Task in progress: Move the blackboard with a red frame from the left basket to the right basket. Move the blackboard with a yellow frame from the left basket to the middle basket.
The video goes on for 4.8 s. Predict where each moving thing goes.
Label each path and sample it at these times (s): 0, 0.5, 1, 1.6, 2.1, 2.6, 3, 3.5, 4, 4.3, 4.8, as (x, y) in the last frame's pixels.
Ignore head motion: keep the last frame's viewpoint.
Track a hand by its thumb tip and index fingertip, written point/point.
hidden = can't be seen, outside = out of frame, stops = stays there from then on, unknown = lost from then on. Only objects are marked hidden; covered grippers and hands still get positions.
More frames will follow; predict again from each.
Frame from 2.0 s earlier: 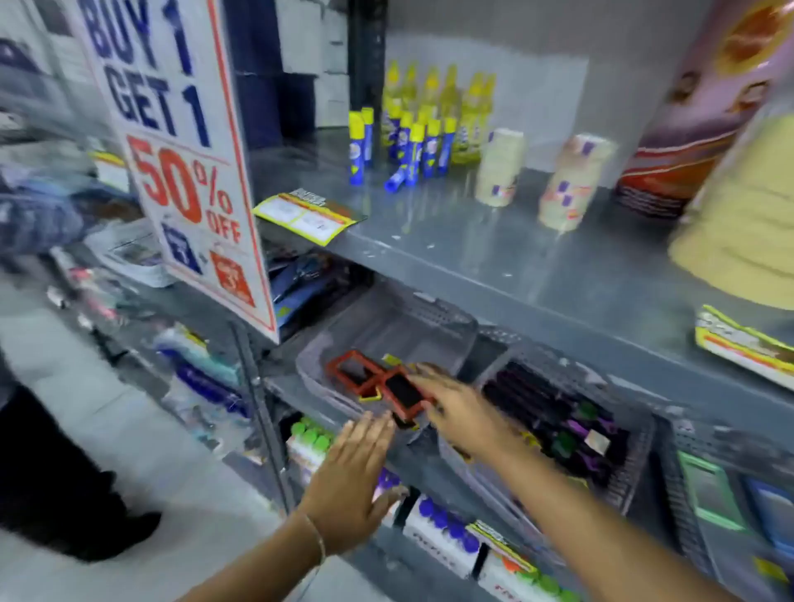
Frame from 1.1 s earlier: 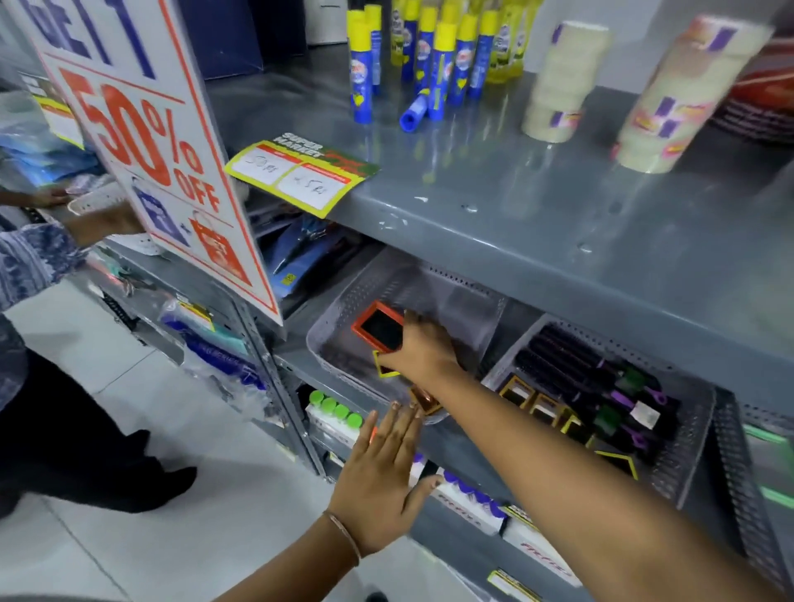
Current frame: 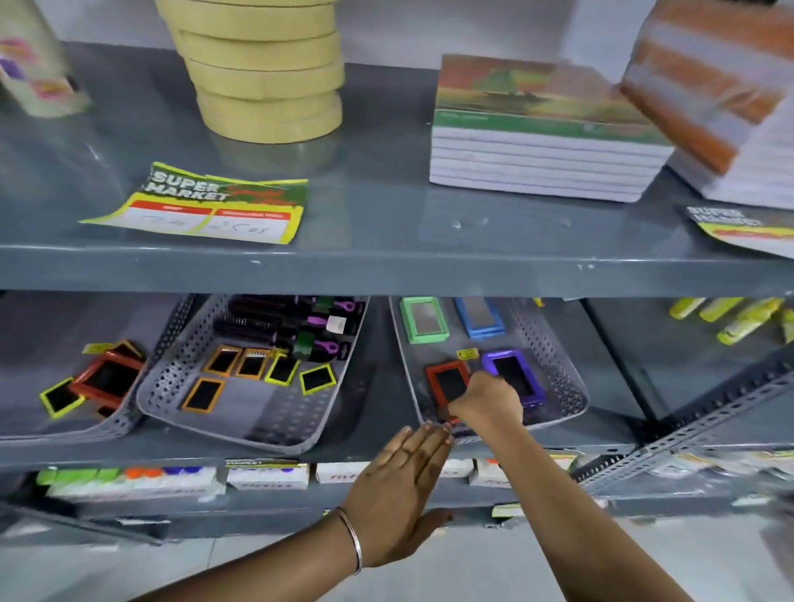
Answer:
red-framed blackboard: (109, 379) (109, 379) (109, 379) (82, 375) (187, 324) (467, 358) (451, 387) (448, 388) (437, 392) stops
left hand: (449, 507)/(444, 438) (415, 486)/(403, 416) (119, 478)/(83, 430) (113, 481)/(80, 435) (146, 486)/(120, 431) (341, 505)/(323, 439) (346, 498)/(324, 435) (345, 499)/(324, 436) (217, 488)/(188, 429) (98, 482)/(66, 440) (102, 479)/(74, 436)
right hand: (452, 410)/(468, 405) (463, 404)/(470, 399) (298, 339)/(327, 330) (82, 415)/(108, 363) (180, 366)/(194, 342) (448, 389)/(467, 386) (442, 404)/(465, 399) (437, 405)/(464, 398) (364, 347)/(396, 344) (163, 381)/(155, 369) (112, 397)/(102, 403)

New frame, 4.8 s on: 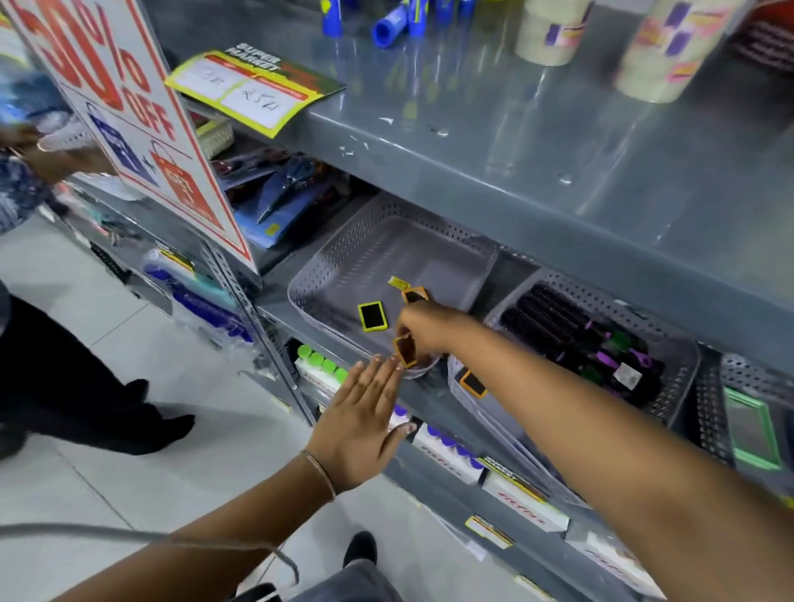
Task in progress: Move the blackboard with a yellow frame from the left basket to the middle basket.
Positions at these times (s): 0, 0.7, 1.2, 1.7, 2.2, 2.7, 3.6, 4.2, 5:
small orange-framed blackboard: (406, 349) (511, 376) (506, 397) stops
small yellow-framed blackboard: (372, 315) (372, 315) (372, 315) (372, 315) (371, 317) (480, 333) (534, 422) stops
small orange-framed blackboard: (416, 297) (416, 297) (416, 297) (416, 297) (416, 297) (416, 297) (416, 297) (414, 300) (582, 425)
left hand: (409, 420)/(395, 367) (410, 420)/(397, 367) (407, 420)/(396, 368) (411, 417)/(398, 368) (405, 418)/(394, 369) (468, 461)/(470, 401) (493, 482)/(503, 423) (414, 419)/(409, 368) (508, 498)/(521, 444)
right hand: (414, 341)/(410, 345) (506, 399)/(508, 392) (508, 415)/(516, 415) (467, 352)/(475, 325) (388, 338)/(379, 319) (490, 361)/(490, 347) (540, 442)/(537, 439) (427, 315)/(419, 306) (561, 447)/(570, 432)

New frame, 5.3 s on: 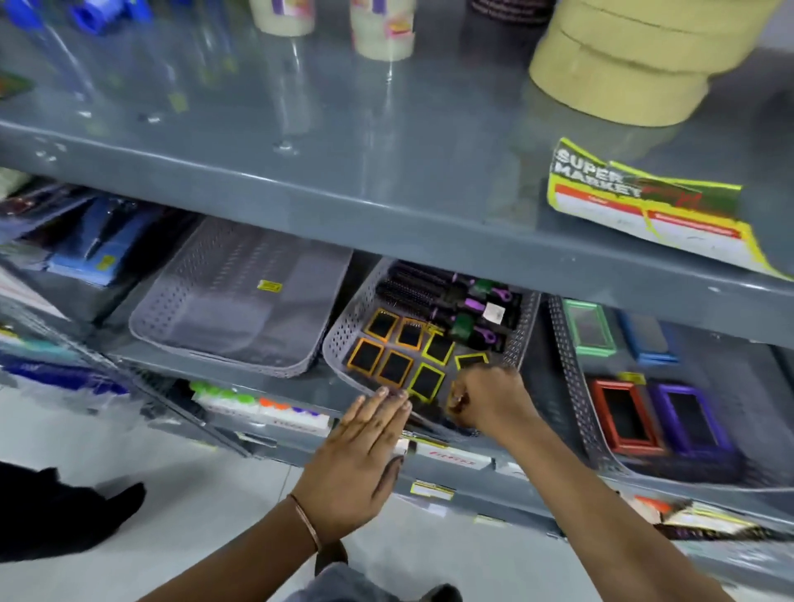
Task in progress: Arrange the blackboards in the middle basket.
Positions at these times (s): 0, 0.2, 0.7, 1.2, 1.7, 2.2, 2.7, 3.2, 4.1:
right hand: (464, 400)/(459, 397) (464, 401)/(456, 398) (453, 403)/(455, 392) (466, 364)/(477, 358) (470, 371)/(474, 366) (454, 326)/(451, 314) (441, 321)/(442, 305) (417, 346)/(418, 325) (400, 336)/(410, 320)

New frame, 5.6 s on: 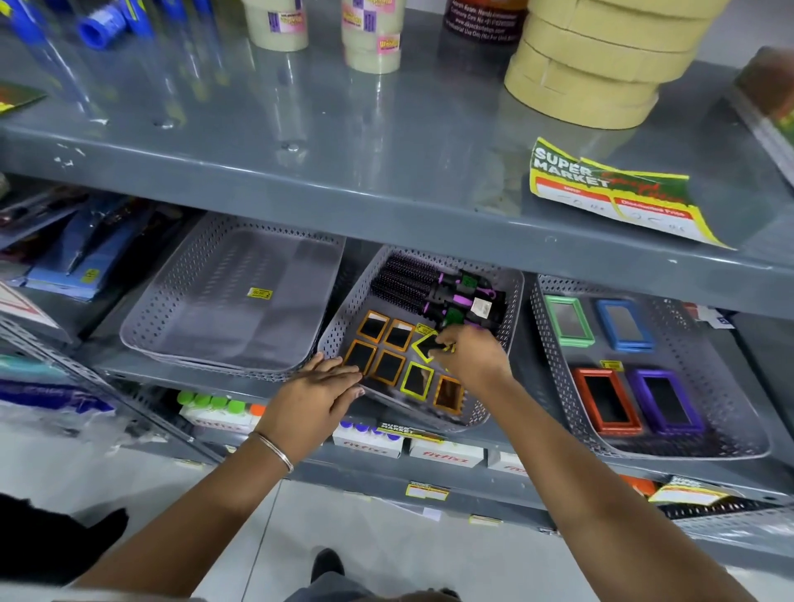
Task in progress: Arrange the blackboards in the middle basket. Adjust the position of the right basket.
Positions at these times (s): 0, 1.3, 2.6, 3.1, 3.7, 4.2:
grey perforated basket with hairbrushes: (423, 338) (423, 338) (424, 335) (429, 335) (436, 335) (457, 341)
left hand: (355, 388)/(355, 377) (352, 389)/(354, 376) (380, 406)/(375, 408) (377, 422)/(388, 410) (384, 420)/(385, 410) (616, 430)/(601, 415)
right hand: (431, 352)/(438, 340) (427, 357)/(423, 350) (503, 379)/(491, 370) (509, 378)/(495, 368) (513, 378)/(503, 377) (746, 395)/(757, 378)

